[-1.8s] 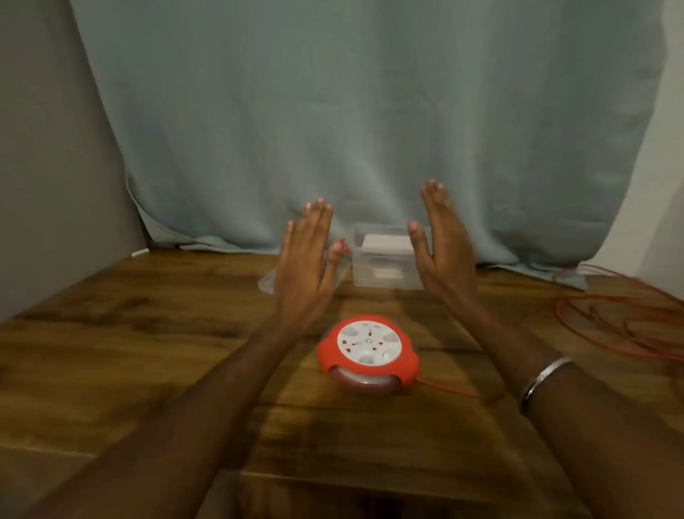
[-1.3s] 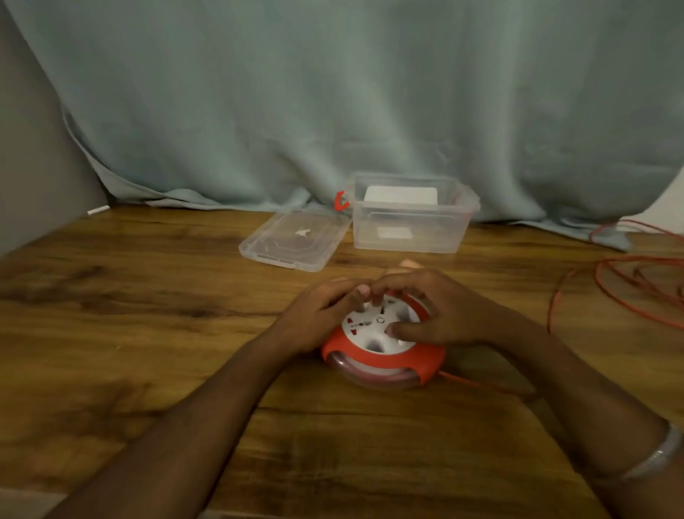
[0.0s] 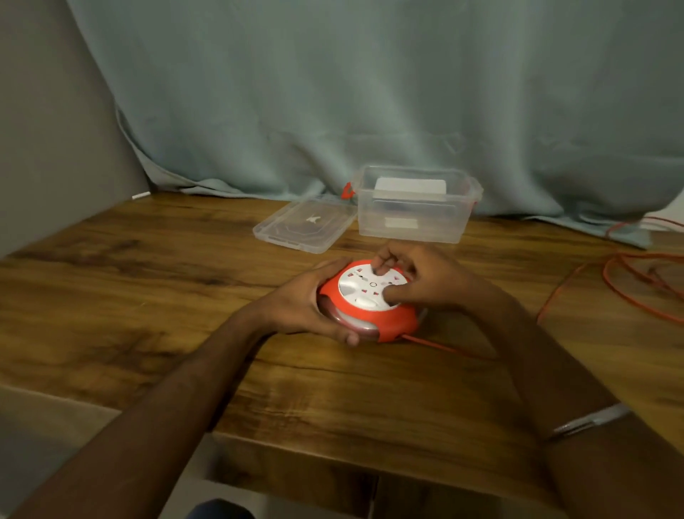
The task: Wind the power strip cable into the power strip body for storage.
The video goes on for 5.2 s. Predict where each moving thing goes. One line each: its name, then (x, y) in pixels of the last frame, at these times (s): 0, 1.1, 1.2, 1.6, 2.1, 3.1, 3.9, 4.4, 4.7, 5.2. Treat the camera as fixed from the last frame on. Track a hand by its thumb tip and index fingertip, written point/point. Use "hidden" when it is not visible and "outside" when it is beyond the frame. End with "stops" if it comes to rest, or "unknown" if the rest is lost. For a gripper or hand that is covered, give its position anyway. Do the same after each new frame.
round orange and white power strip reel with cable: (372, 300) (363, 304) (368, 304) (372, 307) (364, 304) (369, 312) (373, 313) stops
left hand: (358, 346)/(358, 264) (364, 345)/(366, 271) (365, 346)/(366, 269) (355, 348)/(358, 262) (355, 335)/(359, 261) (353, 343)/(348, 234) stops
right hand: (383, 296)/(374, 271) (356, 289)/(387, 293) (369, 288)/(378, 284) (393, 300)/(375, 275) (366, 298)/(391, 292) (391, 307)/(378, 265) (368, 290)/(388, 289) (398, 307)/(384, 272) (381, 306)/(397, 295) (396, 288)/(389, 275)

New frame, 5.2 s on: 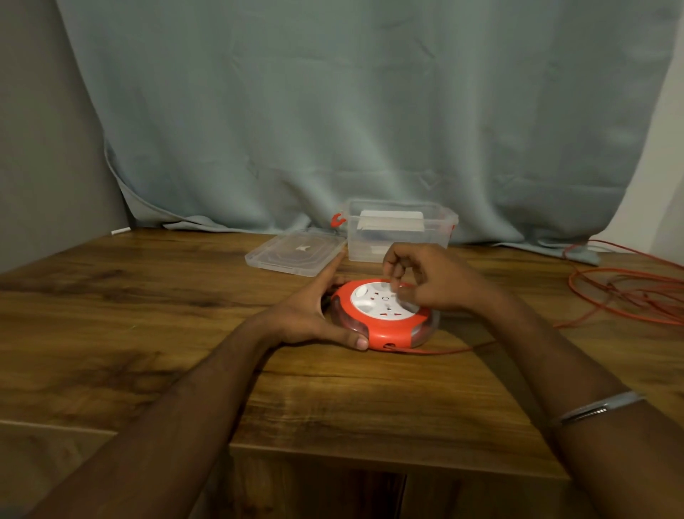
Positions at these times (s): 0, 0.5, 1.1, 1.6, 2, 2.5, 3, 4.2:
left hand: (366, 347)/(345, 252) (363, 346)/(344, 252) (365, 342)/(346, 253) (361, 358)/(357, 267) (364, 352)/(354, 263) stops
right hand: (397, 298)/(390, 284) (406, 311)/(397, 278) (371, 300)/(410, 301) (406, 314)/(389, 295) (386, 313)/(407, 298) (377, 299)/(387, 288) (401, 313)/(389, 275) (405, 307)/(404, 285)

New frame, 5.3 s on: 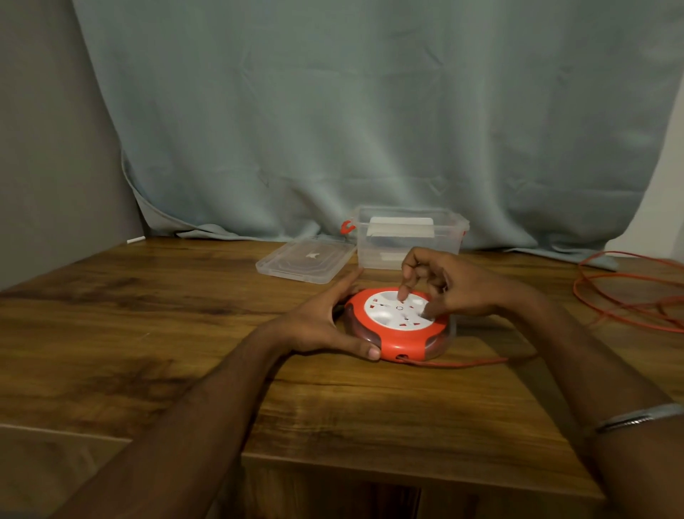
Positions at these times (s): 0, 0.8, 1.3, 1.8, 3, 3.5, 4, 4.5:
right hand: (426, 316)/(409, 284) (402, 329)/(410, 305) (382, 309)/(410, 308) (416, 320)/(400, 292) (418, 317)/(397, 298) (406, 322)/(407, 298) (383, 310)/(418, 307) (420, 320)/(391, 254)

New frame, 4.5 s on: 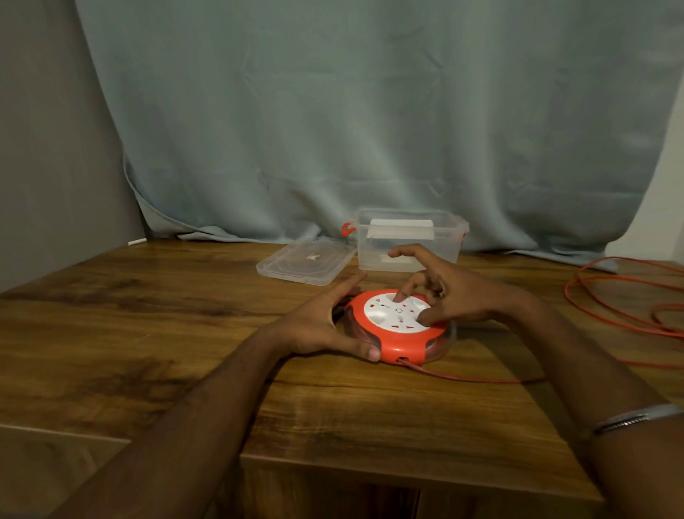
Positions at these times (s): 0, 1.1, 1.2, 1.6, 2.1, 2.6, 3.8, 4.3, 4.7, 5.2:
right hand: (420, 321)/(390, 256) (407, 312)/(407, 304) (417, 317)/(404, 302) (417, 322)/(411, 300) (385, 316)/(425, 315) (418, 319)/(388, 288) (381, 309)/(410, 313) (413, 322)/(396, 291) (389, 321)/(420, 315) (409, 310)/(395, 295)

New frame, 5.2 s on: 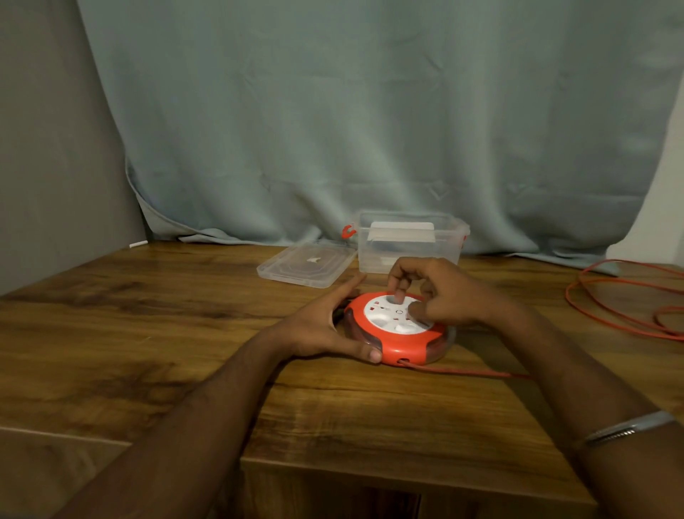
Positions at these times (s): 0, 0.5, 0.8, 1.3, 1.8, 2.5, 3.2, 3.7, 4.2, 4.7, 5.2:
right hand: (410, 313)/(395, 297) (417, 325)/(391, 286) (399, 329)/(408, 311) (397, 311)/(412, 308) (411, 325)/(401, 283) (382, 314)/(419, 314) (412, 326)/(402, 283) (386, 318)/(425, 317) (422, 322)/(402, 304) (405, 330)/(411, 304) (389, 317)/(424, 318)

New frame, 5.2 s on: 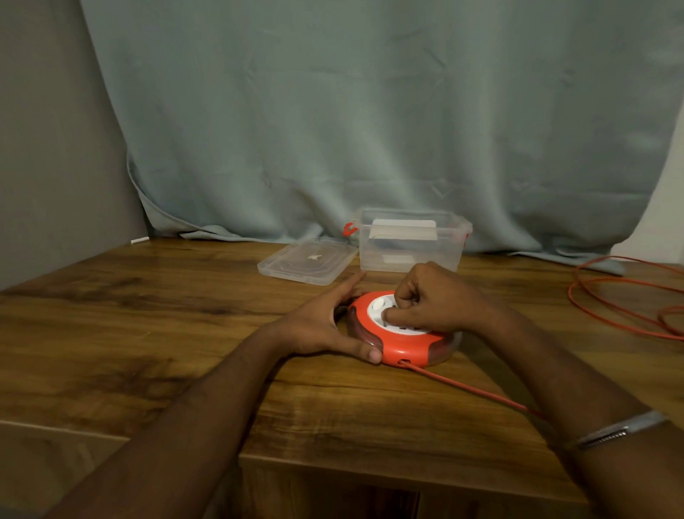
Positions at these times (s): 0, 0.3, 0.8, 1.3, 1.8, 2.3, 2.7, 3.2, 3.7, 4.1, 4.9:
right hand: (389, 315)/(425, 315) (411, 312)/(402, 301) (413, 323)/(403, 286) (385, 312)/(429, 314) (425, 321)/(399, 300) (407, 319)/(411, 297) (400, 325)/(417, 304) (397, 309)/(412, 302) (422, 321)/(413, 293) (398, 323)/(431, 310) (429, 318)/(398, 290)

